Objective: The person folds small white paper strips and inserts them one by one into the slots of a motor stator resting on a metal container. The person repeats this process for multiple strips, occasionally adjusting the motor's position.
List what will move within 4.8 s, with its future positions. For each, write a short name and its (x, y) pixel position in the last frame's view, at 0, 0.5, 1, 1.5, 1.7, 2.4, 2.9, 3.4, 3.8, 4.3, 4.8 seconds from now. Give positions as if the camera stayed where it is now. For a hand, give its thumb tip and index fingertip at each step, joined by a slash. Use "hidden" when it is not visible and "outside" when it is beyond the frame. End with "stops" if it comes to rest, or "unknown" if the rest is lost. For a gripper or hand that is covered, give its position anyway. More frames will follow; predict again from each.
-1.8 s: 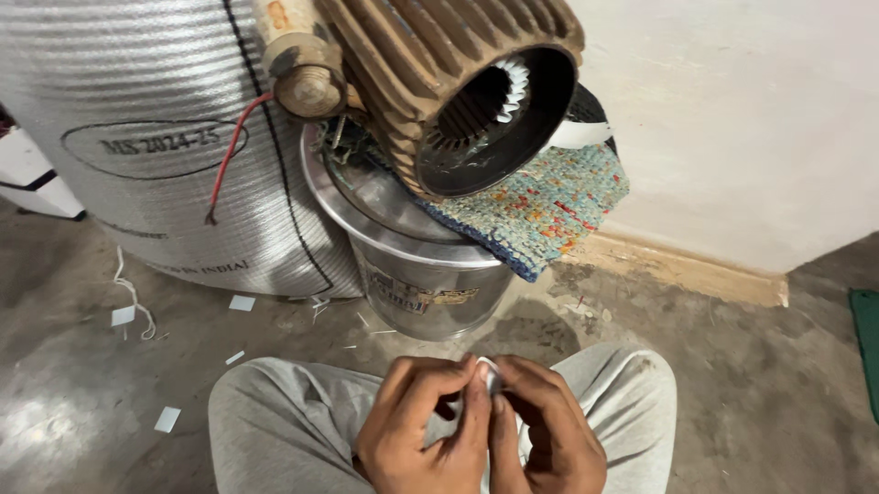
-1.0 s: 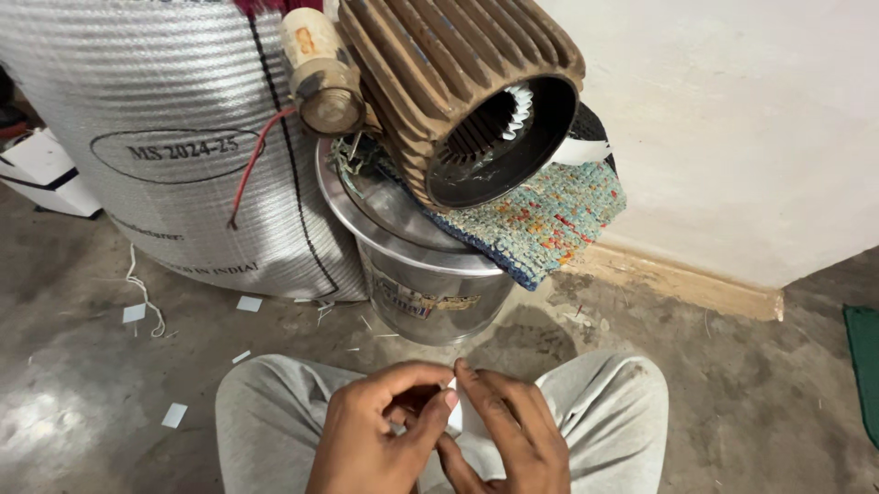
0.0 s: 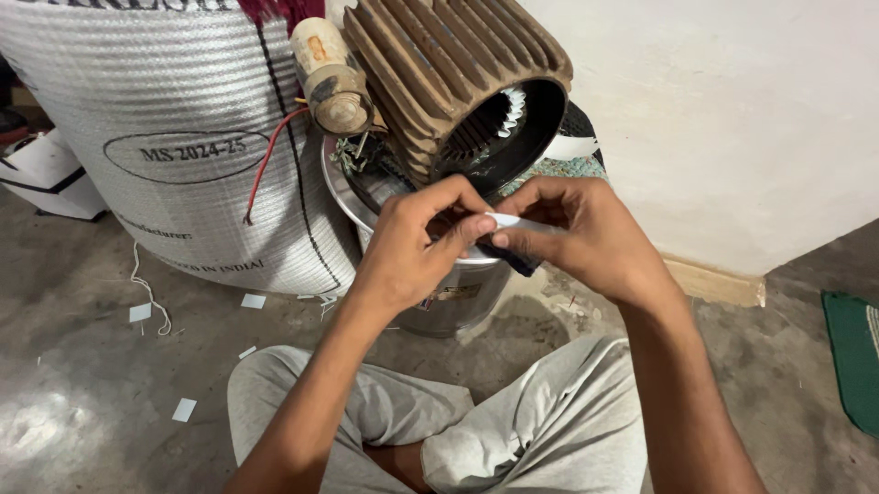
rusty finned motor stator: (457, 88) (457, 88) (457, 88) (457, 88) (458, 82) (468, 80) stops
folded white paper strip: (511, 222) (511, 206) (522, 209) (512, 161) (514, 164) hidden hidden (524, 161) (525, 161) (525, 161) (532, 163)
left hand: (491, 224)/(481, 223) (487, 223)/(493, 193) (488, 201)/(490, 195) unknown
right hand: (495, 242)/(497, 227) (500, 222)/(504, 203) (503, 215)/(508, 200) (498, 161)/(510, 145) (497, 155)/(509, 148) (515, 147)/(515, 142) (517, 142)/(527, 138) (515, 165)/(525, 136) (515, 149)/(537, 110) (512, 161)/(528, 151) (525, 174)/(537, 149)

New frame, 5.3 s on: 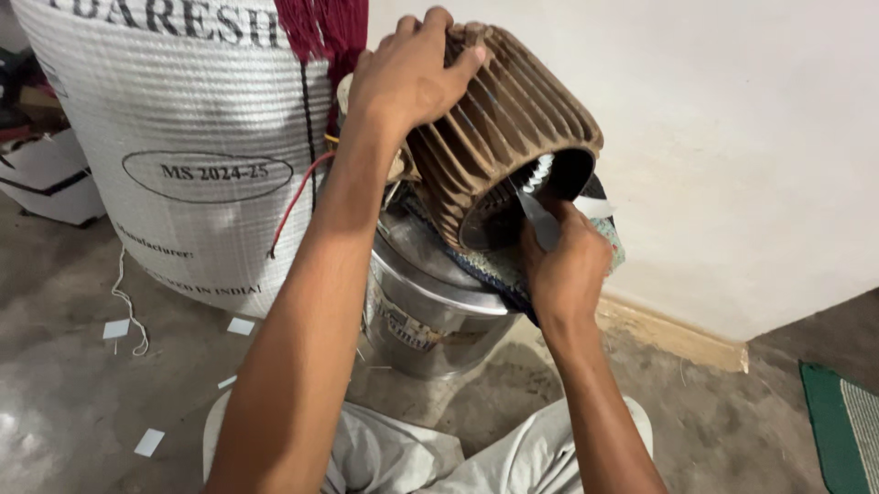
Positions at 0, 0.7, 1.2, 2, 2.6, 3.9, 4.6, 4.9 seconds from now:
folded white paper strip: (538, 217) (535, 212) (519, 198) (529, 213) (522, 205) (520, 199) (523, 207) hidden
right hand: (531, 223)/(545, 201) (526, 207)/(536, 204) (519, 214)/(532, 205) (525, 234)/(548, 219) (517, 211)/(533, 207) (524, 205)/(531, 201) (523, 222)/(536, 206) (525, 219)/(532, 217)

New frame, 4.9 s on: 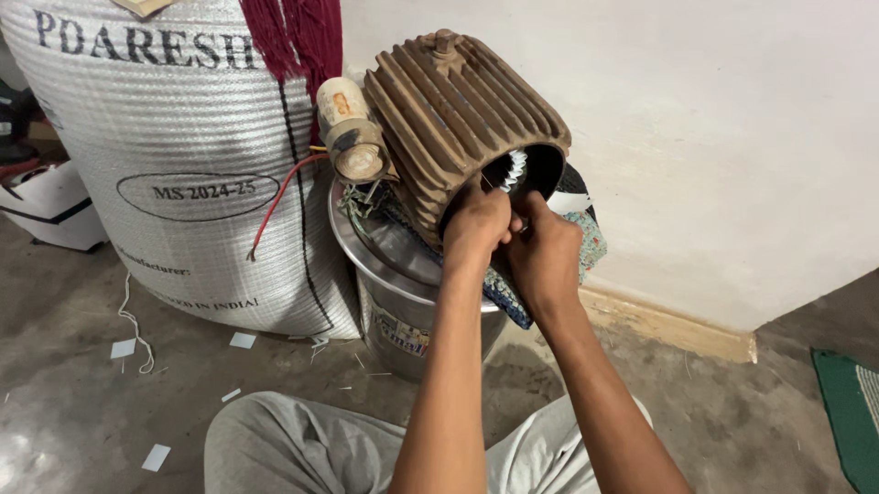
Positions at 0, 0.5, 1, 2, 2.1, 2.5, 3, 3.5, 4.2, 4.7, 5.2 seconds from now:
rusty finned motor stator: (467, 136) (467, 136) (467, 136) (497, 131) (496, 130) (488, 138) stops
left hand: (495, 196)/(477, 168) (496, 226)/(476, 175) (472, 232)/(505, 205) (492, 39)/(489, 43) (492, 39)/(489, 41) (486, 39)/(486, 42) stops
right hand: (511, 219)/(518, 215) (512, 213)/(508, 210) (515, 223)/(522, 200) (525, 217)/(549, 220) (522, 217)/(545, 213) (524, 218)/(532, 229) (506, 207)/(526, 217) (503, 200)/(523, 206) (516, 220)/(536, 205) (510, 209)/(529, 200) (522, 199)/(534, 192)

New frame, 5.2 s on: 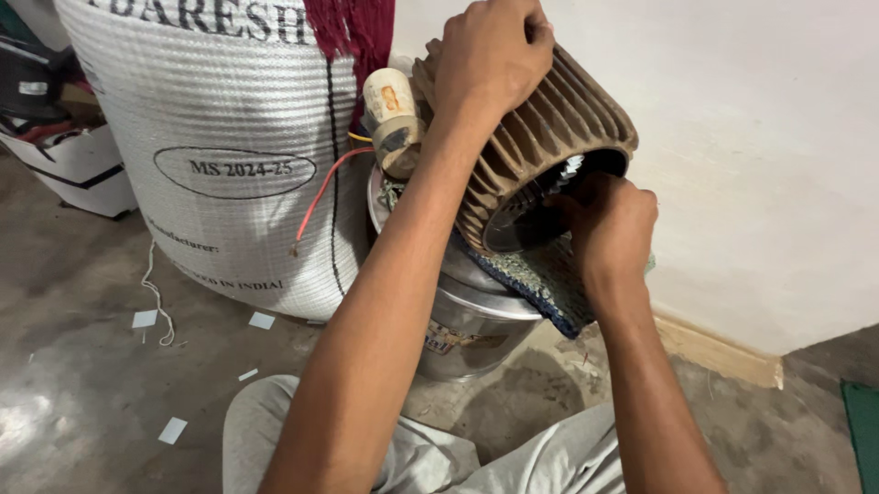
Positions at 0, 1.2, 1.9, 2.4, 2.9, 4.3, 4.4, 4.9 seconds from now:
rusty finned motor stator: (532, 139) (505, 132) (492, 132) (491, 134) (499, 133) (526, 142) (532, 120) (465, 163)
left hand: (541, 31)/(533, 34) (568, 218)/(534, 174) (512, 160)/(509, 158) (555, 233)/(549, 206) (420, 34)/(416, 64) (469, 37)/(451, 107) (442, 17)/(445, 94) (484, 60)/(492, 78)
right hand: (559, 201)/(573, 195) (597, 159)/(608, 131) (572, 161)/(579, 131) (569, 163)/(592, 125) (515, 168)/(544, 160) (634, 88)/(597, 107) (643, 41)/(612, 67) (473, 47)/(483, 67)

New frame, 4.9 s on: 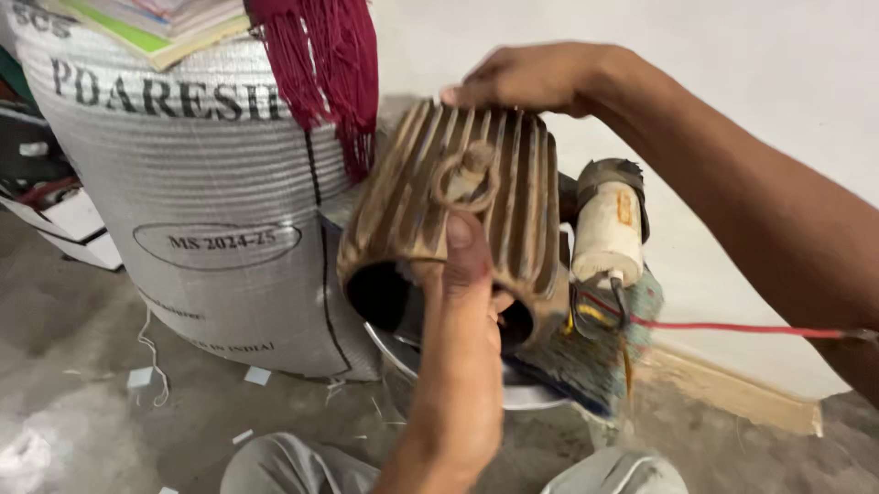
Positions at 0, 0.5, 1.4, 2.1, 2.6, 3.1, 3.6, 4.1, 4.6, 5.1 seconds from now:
rusty finned motor stator: (456, 226) (478, 222) (464, 222) (461, 221) stops
left hand: (451, 172)/(476, 151) (381, 311)/(381, 299) (422, 250)/(417, 266) (410, 258)/(415, 259) (413, 262)/(427, 257) (406, 256)/(397, 257) (406, 259)/(398, 258) (409, 246)/(417, 255) (421, 241)/(427, 268) (408, 241)/(419, 258)
right hand: (464, 94)/(477, 110) (619, 191)/(596, 158) (536, 230)/(543, 199) (530, 241)/(538, 203) (520, 239)/(538, 207) (522, 238)/(534, 205) (523, 242)/(538, 208) (515, 240)/(525, 203) stops

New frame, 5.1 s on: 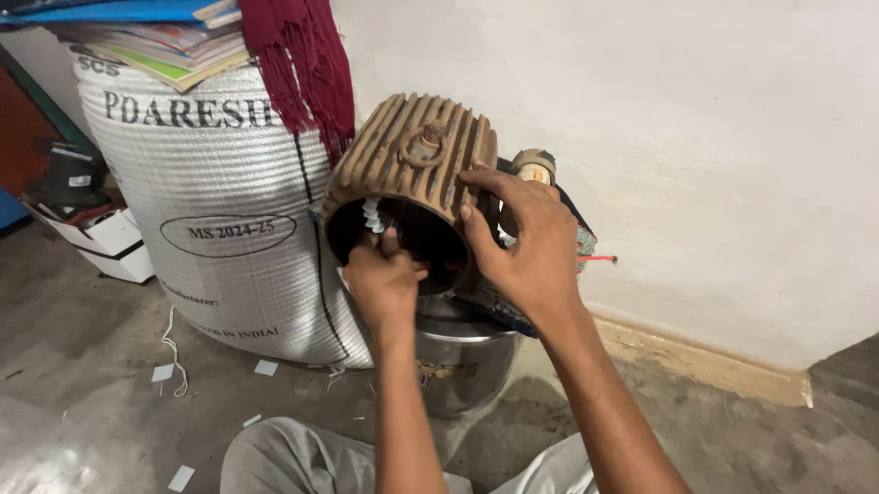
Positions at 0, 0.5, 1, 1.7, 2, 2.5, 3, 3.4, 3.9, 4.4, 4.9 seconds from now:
left hand: (391, 232)/(402, 248) (388, 236)/(383, 238) (392, 240)/(380, 242) (388, 238)/(377, 241) (406, 249)/(385, 240) (393, 240)/(387, 241) (358, 258)/(348, 246) (327, 122)/(363, 126) (346, 233)/(349, 234) (480, 244)/(484, 270) (389, 77)/(411, 97)
right hand: (467, 210)/(469, 176) (475, 213)/(476, 180) (476, 211)/(476, 178) (472, 208)/(472, 177) (477, 207)/(477, 178) (477, 209)/(478, 178) (548, 162)/(538, 154) (563, 235)/(593, 213) (620, 143)/(595, 154) (503, 117)/(498, 134) (538, 310)/(588, 285)

